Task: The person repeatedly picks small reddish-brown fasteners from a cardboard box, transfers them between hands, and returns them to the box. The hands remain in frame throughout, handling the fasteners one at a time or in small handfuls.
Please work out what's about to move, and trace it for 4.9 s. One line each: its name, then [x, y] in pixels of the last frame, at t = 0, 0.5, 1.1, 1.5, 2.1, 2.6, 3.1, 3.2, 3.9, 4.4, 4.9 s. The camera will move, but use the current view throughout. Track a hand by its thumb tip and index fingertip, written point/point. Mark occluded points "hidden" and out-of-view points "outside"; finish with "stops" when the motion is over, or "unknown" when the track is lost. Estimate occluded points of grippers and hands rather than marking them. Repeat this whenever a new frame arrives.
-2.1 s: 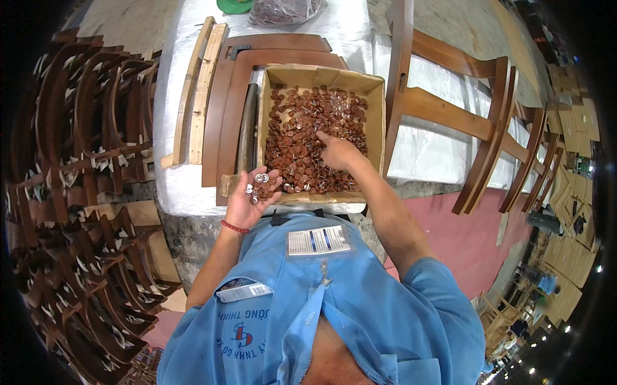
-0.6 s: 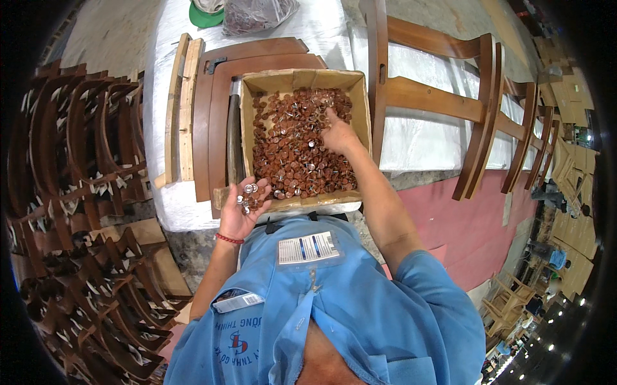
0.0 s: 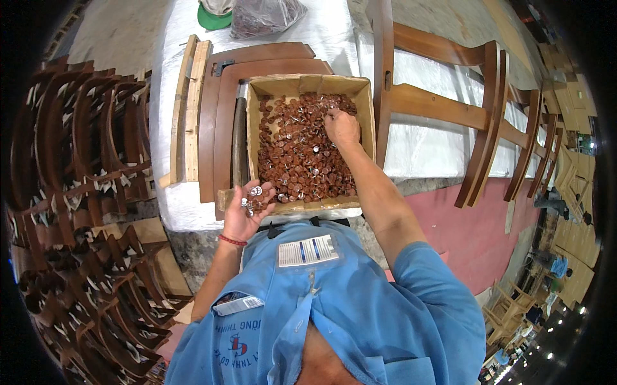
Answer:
right hand: [329, 117]/[330, 115] [335, 115]/[332, 115] [374, 132]/[368, 129] [346, 160]/[351, 146] [320, 161]/[329, 138] [330, 171]/[344, 151] [335, 162]/[343, 141] [339, 158]/[350, 136] [328, 159]/[337, 134] [326, 160]/[318, 138] [324, 172]/[314, 148]

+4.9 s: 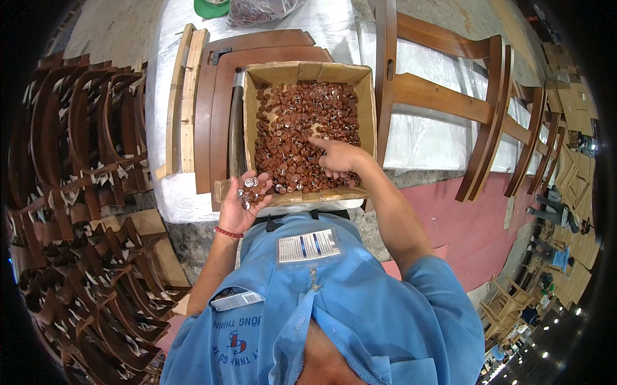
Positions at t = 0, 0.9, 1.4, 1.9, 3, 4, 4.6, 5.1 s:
right hand: [323, 162]/[313, 137] [313, 115]/[299, 92] [299, 127]/[285, 106] [305, 134]/[286, 124] [307, 118]/[309, 115] [345, 112]/[321, 116] [344, 122]/[325, 116] [319, 124]/[315, 121]

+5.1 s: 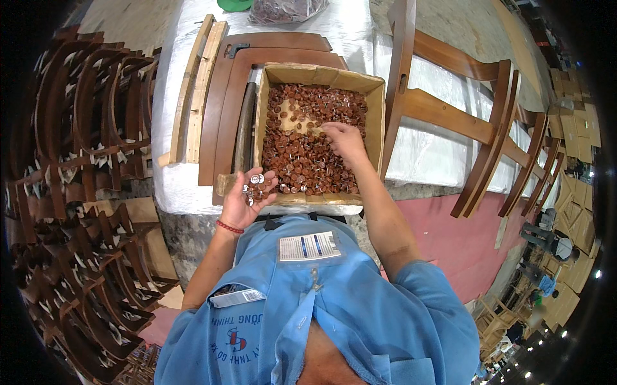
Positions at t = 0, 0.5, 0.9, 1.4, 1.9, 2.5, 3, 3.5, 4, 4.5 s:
right hand: [328, 129]/[323, 125] [314, 123]/[315, 122] [326, 111]/[326, 109] [314, 162]/[303, 151] [309, 139]/[307, 115] [292, 165]/[276, 148] [310, 130]/[301, 108] [306, 121]/[294, 101] [302, 151]/[284, 137] [318, 140]/[307, 118]

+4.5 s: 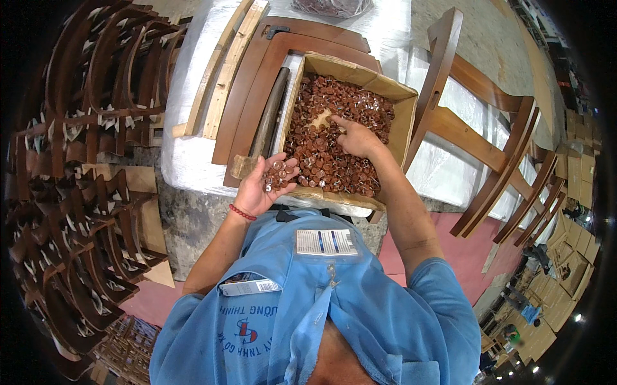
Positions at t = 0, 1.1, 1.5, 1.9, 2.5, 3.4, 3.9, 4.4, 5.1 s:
handful of brown and silver fasteners: [276, 175] [302, 149] [322, 138] [330, 135] [354, 131] stops
left hand: [259, 155]/[284, 155] [267, 127]/[306, 125] [295, 114]/[331, 117] [307, 110]/[341, 114] [333, 106]/[364, 115] [334, 108]/[365, 118] [334, 109]/[365, 119] [333, 110]/[364, 120] [327, 106]/[362, 116]
right hand: [341, 137]/[333, 114] [348, 161]/[339, 143] [341, 152]/[336, 139] [346, 156]/[341, 141] [358, 141]/[361, 135] [357, 143]/[359, 136] [374, 141]/[370, 137] [383, 146]/[380, 140] [394, 155]/[389, 151]

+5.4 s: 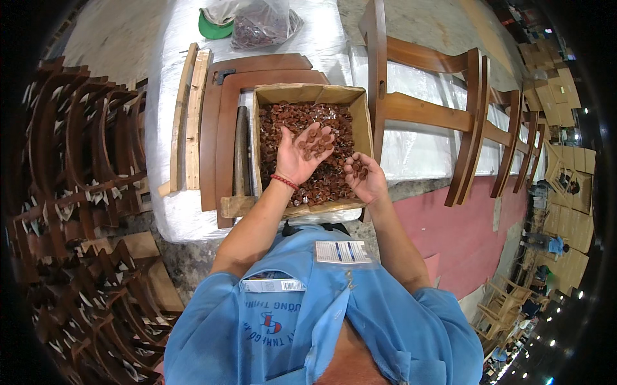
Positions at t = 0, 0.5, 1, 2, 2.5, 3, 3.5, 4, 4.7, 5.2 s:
handful of brown and silver fasteners: [315, 142] [313, 123] hidden hidden hidden hidden hidden hidden hidden hidden
small handful of reddish-brown fasteners: [359, 168] [359, 173] hidden hidden hidden hidden hidden [260, 205] [253, 213] [256, 213]
left hand: [281, 128]/[318, 124] [284, 110]/[311, 115] [268, 129]/[278, 130] [296, 189]/[282, 175] [302, 181]/[284, 165] [314, 170]/[308, 156] [271, 166]/[295, 162] [252, 188]/[266, 192] [241, 196]/[257, 196] [243, 196]/[258, 199]
right hand: [363, 155]/[356, 157] [360, 153]/[356, 163] [359, 159]/[356, 170] [365, 183]/[357, 179] [365, 184]/[357, 179] [363, 181]/[355, 178] [281, 198]/[275, 190] [279, 154]/[274, 142] [325, 148]/[331, 126] [298, 170]/[294, 159]

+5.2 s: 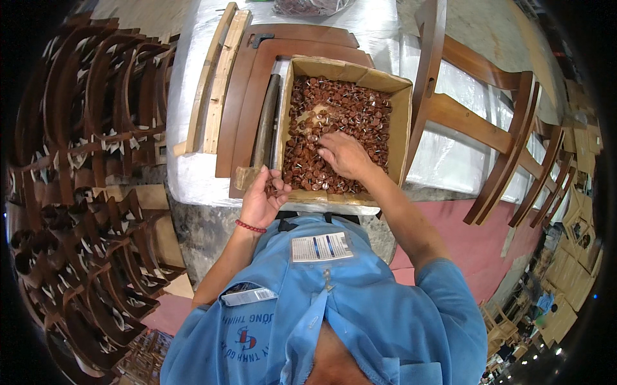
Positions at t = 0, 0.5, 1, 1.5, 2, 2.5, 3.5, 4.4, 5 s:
right hand: [324, 151]/[323, 140] [351, 144]/[353, 129] [336, 150]/[334, 139] [340, 129]/[340, 126] [346, 140]/[345, 133] [344, 165]/[345, 153] [353, 150]/[361, 133] [345, 152]/[353, 132] [331, 172]/[336, 152]

